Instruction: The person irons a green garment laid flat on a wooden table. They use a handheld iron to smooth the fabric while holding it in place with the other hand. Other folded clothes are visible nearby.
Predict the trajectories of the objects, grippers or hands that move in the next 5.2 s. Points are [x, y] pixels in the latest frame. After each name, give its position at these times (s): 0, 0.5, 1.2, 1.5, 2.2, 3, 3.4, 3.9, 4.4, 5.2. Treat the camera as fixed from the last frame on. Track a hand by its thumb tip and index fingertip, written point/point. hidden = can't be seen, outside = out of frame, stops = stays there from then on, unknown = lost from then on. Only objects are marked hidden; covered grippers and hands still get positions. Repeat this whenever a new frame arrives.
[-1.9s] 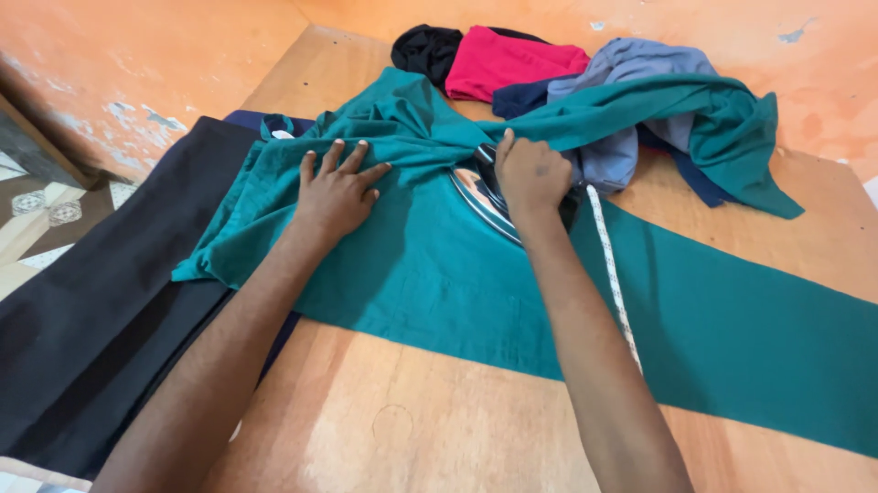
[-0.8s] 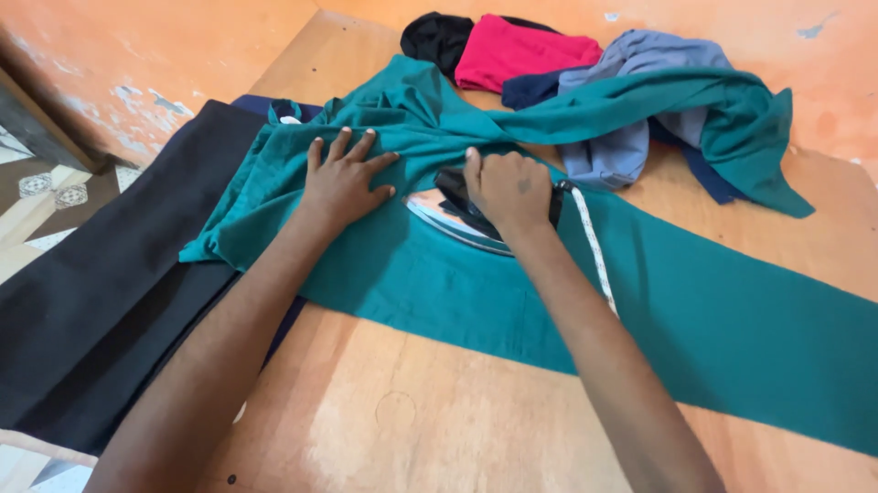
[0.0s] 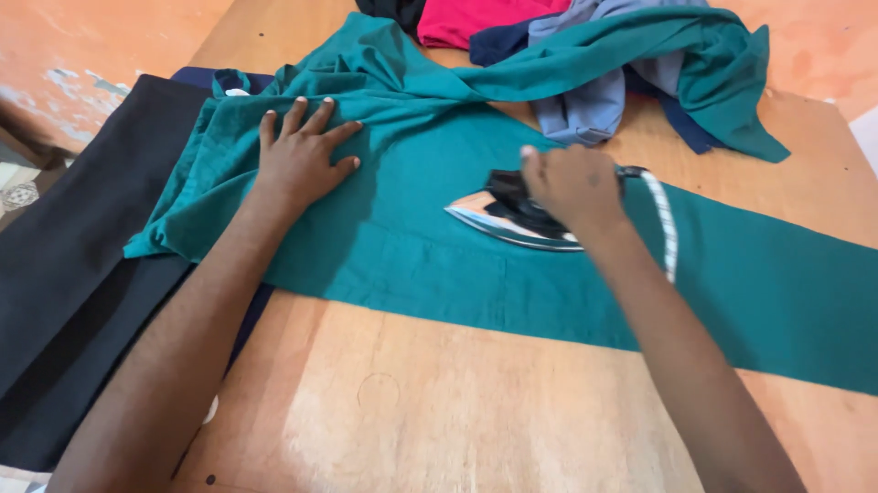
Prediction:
black and chrome clothes iron: [528, 215] [542, 223] [419, 200] [403, 214] [398, 256] [510, 263] [601, 278] [697, 315] [647, 267] [861, 293]
left hand: [359, 163]/[359, 121] [353, 163]/[355, 122] [347, 162]/[355, 125] [346, 162]/[354, 125] [344, 160]/[353, 125] [450, 221]/[459, 182] [451, 224]/[459, 184] [456, 225]/[467, 185] [581, 202]/[583, 174] [583, 189]/[587, 164]
right hand: [526, 152]/[547, 179] [549, 154]/[569, 186] [403, 134]/[432, 156] [376, 160]/[408, 176] [365, 220]/[396, 226] [504, 225]/[519, 230] [601, 240]/[614, 248] [713, 288]/[707, 285] [667, 208]/[681, 240] outside

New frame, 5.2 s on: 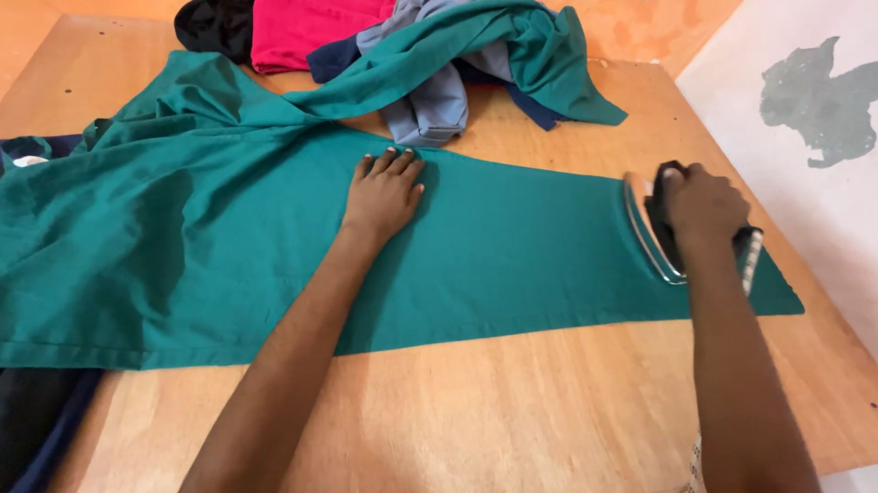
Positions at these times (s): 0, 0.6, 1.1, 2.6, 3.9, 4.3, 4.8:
black and chrome clothes iron: [669, 226] [720, 237] [737, 247] [661, 230] [682, 264] [656, 277] [661, 230]
left hand: [419, 187]/[418, 161] [451, 202]/[451, 172] [454, 205]/[454, 175] stops
right hand: [669, 168]/[684, 180] [725, 182]/[737, 196] [750, 192]/[763, 208] [660, 197]/[658, 193] [681, 243]/[679, 239] [653, 260]/[646, 253] [662, 200]/[671, 199]

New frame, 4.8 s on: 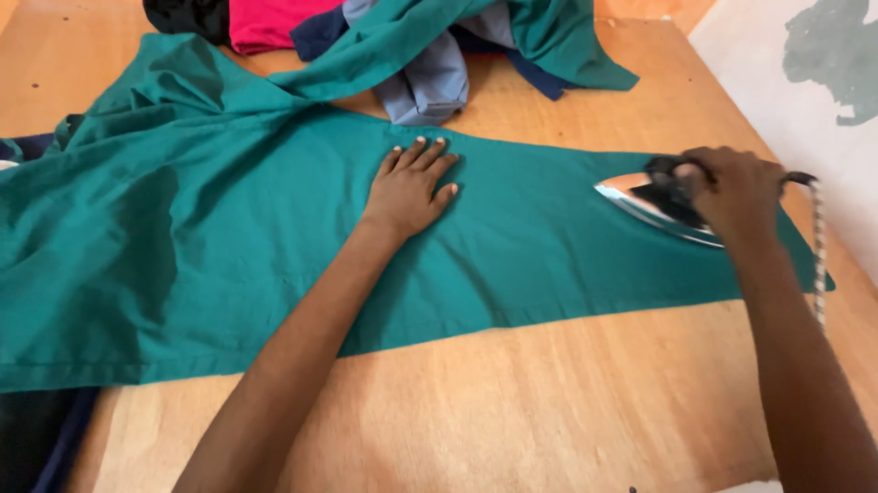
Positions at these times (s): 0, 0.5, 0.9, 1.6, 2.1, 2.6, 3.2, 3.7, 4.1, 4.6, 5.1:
black and chrome clothes iron: [675, 203] [770, 206] [876, 135] [743, 170] [619, 181] [578, 189] [528, 201] [502, 178] [502, 189] [519, 246] [509, 254]
left hand: [453, 187]/[452, 156] [481, 197]/[480, 161] [705, 280]/[723, 235] [646, 262]/[646, 213] [410, 183]/[410, 143] [412, 181]/[409, 144] [407, 180]/[403, 143] [399, 170]/[402, 132] [380, 174]/[367, 181] [406, 182]/[412, 163] [408, 191]/[414, 167]
right hand: [676, 170]/[685, 168] [789, 165]/[796, 170] outside [750, 127]/[739, 114] [608, 152]/[609, 136] [563, 154]/[567, 143] [512, 167]/[533, 160] [489, 138]/[512, 136] [486, 162]/[510, 157] [515, 223]/[534, 211] [500, 233]/[505, 208]

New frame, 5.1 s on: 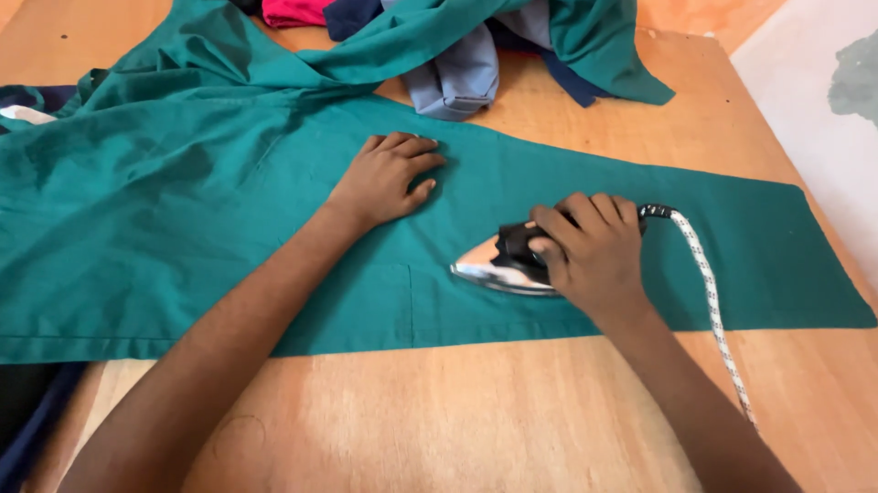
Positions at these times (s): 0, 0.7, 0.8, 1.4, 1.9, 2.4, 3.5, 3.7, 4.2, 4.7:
black and chrome clothes iron: [530, 262] [582, 272] [602, 262] [658, 237] [731, 239] [778, 241] [812, 253] [809, 245] [832, 284] [815, 259]
right hand: [523, 240]/[530, 215] [585, 236]/[596, 238] [602, 230]/[614, 239] [666, 188]/[673, 204] [767, 181]/[777, 210] [804, 189]/[818, 216] [851, 204]/[864, 231] [845, 194]/[861, 223] [868, 239]/outside [864, 212]/[867, 233]

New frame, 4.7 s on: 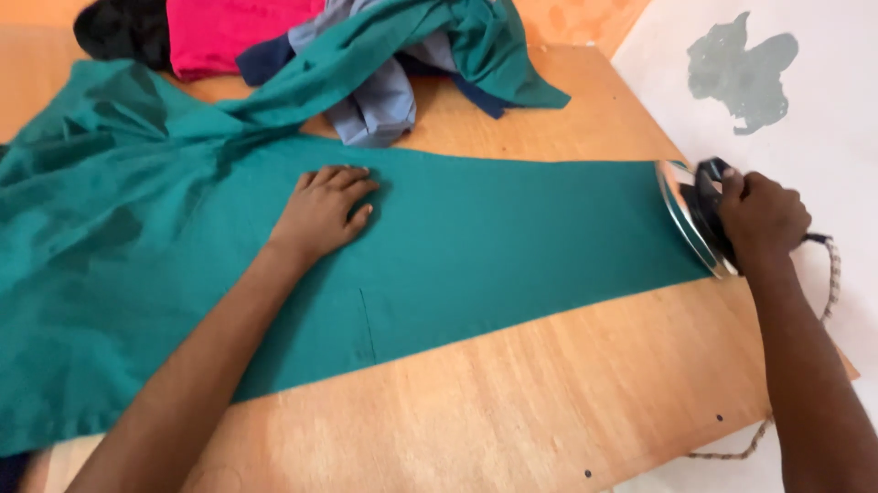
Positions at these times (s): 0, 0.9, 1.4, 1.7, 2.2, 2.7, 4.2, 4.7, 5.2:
black and chrome clothes iron: [705, 219] [658, 233] [683, 239] [687, 236] [676, 231] [665, 193] [623, 192] [611, 186] [590, 181]
left hand: [368, 210]/[373, 183] [370, 209]/[376, 183] [371, 209]/[376, 185] [371, 210]/[377, 185] [371, 210]/[377, 185] [371, 209]/[377, 185] [354, 203]/[358, 178] [314, 189]/[312, 156] [311, 188]/[308, 155]
right hand: [730, 175]/[738, 191] [677, 194]/[673, 210] [703, 199]/[701, 218] [708, 198]/[703, 215] [701, 187]/[693, 207] [698, 153]/[696, 177] [643, 142]/[646, 173] [629, 135]/[633, 163] [608, 125]/[610, 151]

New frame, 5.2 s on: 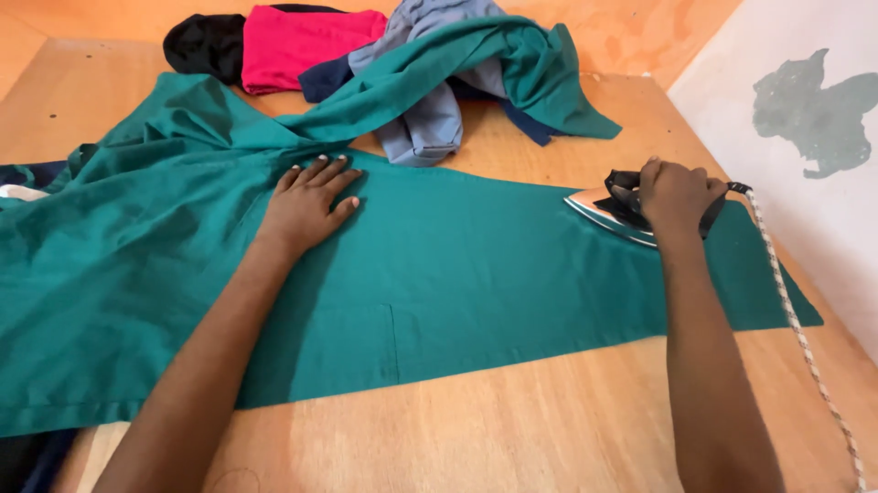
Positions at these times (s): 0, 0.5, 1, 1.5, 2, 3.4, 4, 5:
black and chrome clothes iron: [631, 211] [620, 219] [694, 248] [651, 256] [645, 274] [587, 254] [572, 236] [524, 217]
right hand: [654, 157]/[654, 182] [641, 169]/[644, 195] [723, 198]/[728, 228] [673, 204]/[689, 237] [675, 224]/[682, 250] [606, 201]/[614, 225] [592, 180]/[603, 210] [540, 159]/[551, 186]

